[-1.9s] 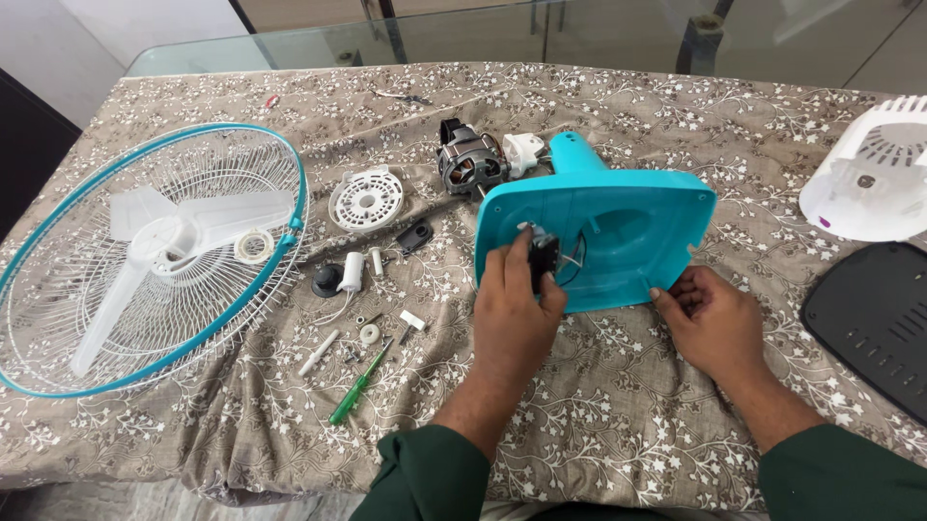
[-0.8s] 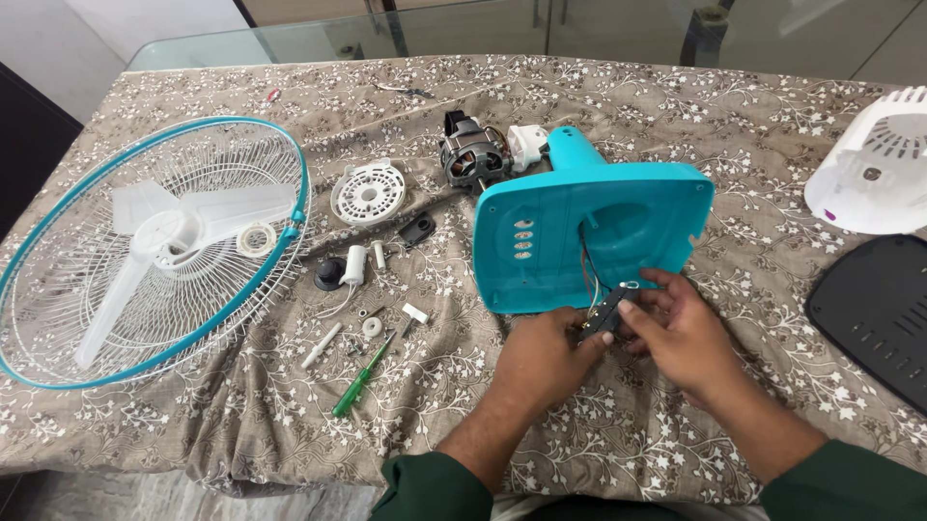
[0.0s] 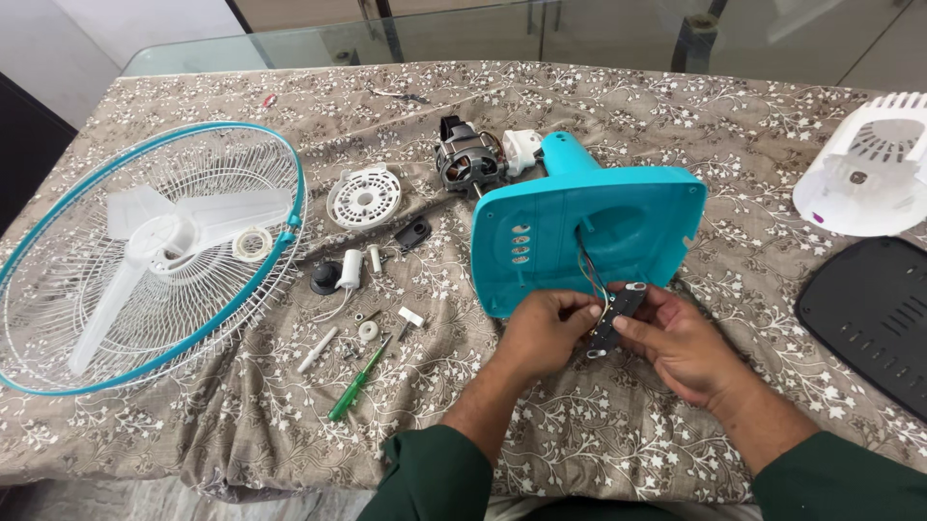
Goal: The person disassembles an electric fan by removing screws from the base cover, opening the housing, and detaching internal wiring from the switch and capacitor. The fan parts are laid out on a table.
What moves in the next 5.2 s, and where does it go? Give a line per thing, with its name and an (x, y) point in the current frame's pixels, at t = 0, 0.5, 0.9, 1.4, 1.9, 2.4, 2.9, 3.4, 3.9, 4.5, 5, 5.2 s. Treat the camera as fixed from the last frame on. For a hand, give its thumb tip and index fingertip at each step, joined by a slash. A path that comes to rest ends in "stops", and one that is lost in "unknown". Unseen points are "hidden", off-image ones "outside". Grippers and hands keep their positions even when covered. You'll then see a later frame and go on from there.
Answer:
left hand: (597, 309)/(601, 310) (595, 303)/(599, 313) (567, 289)/(579, 295) (551, 301)/(540, 294) (596, 325)/(594, 320) (591, 317)/(593, 321) (583, 312)/(585, 318) (570, 310)/(571, 311) (566, 314)/(571, 299) (598, 297)/(593, 308) stops

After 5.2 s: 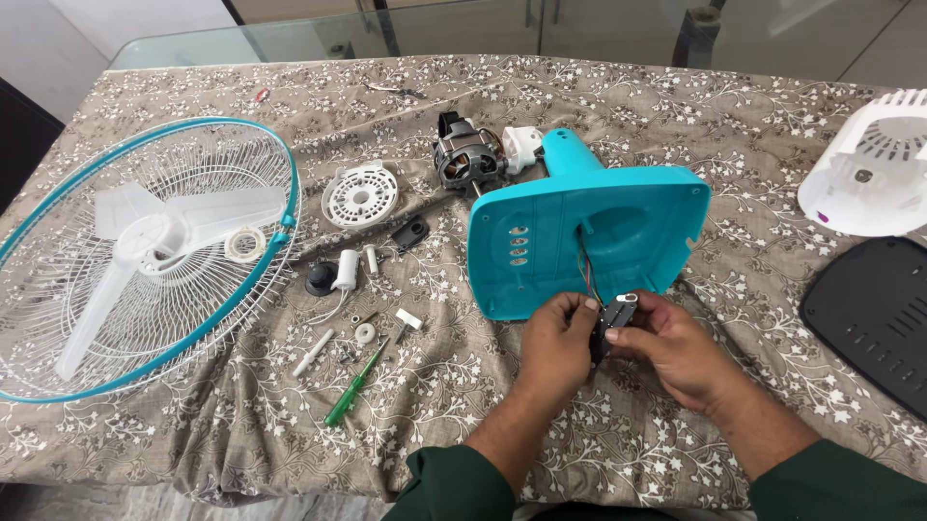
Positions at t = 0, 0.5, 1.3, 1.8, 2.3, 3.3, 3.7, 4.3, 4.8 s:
black speed switch block: (610, 327) (609, 329) (604, 332) (603, 330) (596, 316) (599, 324) (597, 341) stops
left hand: (592, 301)/(599, 315) (588, 300)/(597, 313) (585, 301)/(591, 311) (582, 303)/(589, 313) (579, 306)/(586, 314) (574, 301)/(583, 312) (584, 307)/(589, 315) (589, 319)/(597, 309) (588, 326)/(594, 310)
right hand: (613, 332)/(605, 308) (614, 335)/(605, 306) (612, 333)/(606, 309) (610, 334)/(607, 302) (598, 334)/(605, 309) (602, 322)/(605, 272) (601, 319)/(606, 302) (599, 316)/(604, 306) (610, 303)/(607, 307)

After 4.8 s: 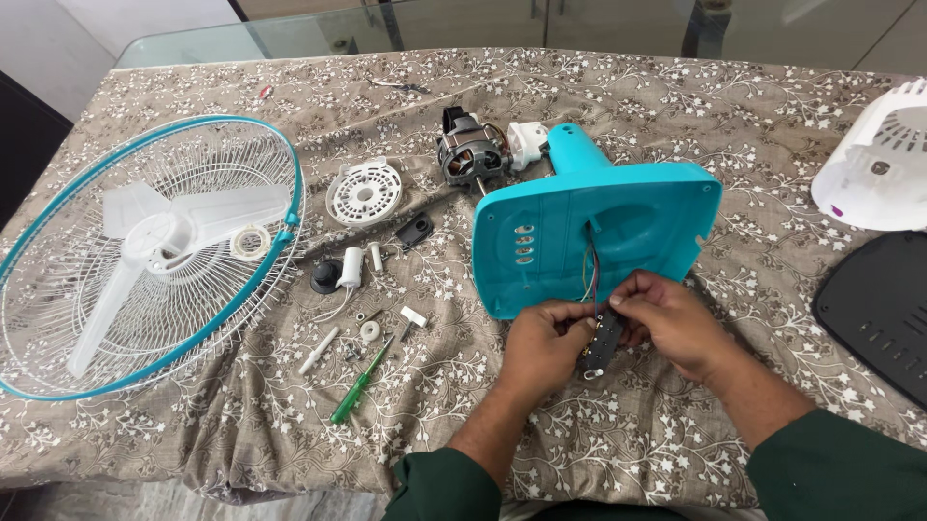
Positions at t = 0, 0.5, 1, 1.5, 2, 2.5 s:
bundle of colored wires: (592, 268) (591, 268) (590, 270) (599, 275) (606, 275) (612, 273)
left hand: (594, 324)/(600, 308) (598, 323)/(594, 320) (592, 321)/(585, 318) (574, 334)/(567, 310) (610, 385)/(587, 331) (591, 360)/(584, 326)
right hand: (617, 301)/(614, 304) (626, 321)/(627, 309) (632, 327)/(634, 310) (640, 320)/(629, 304) (609, 329)/(633, 313) (629, 317)/(640, 316)

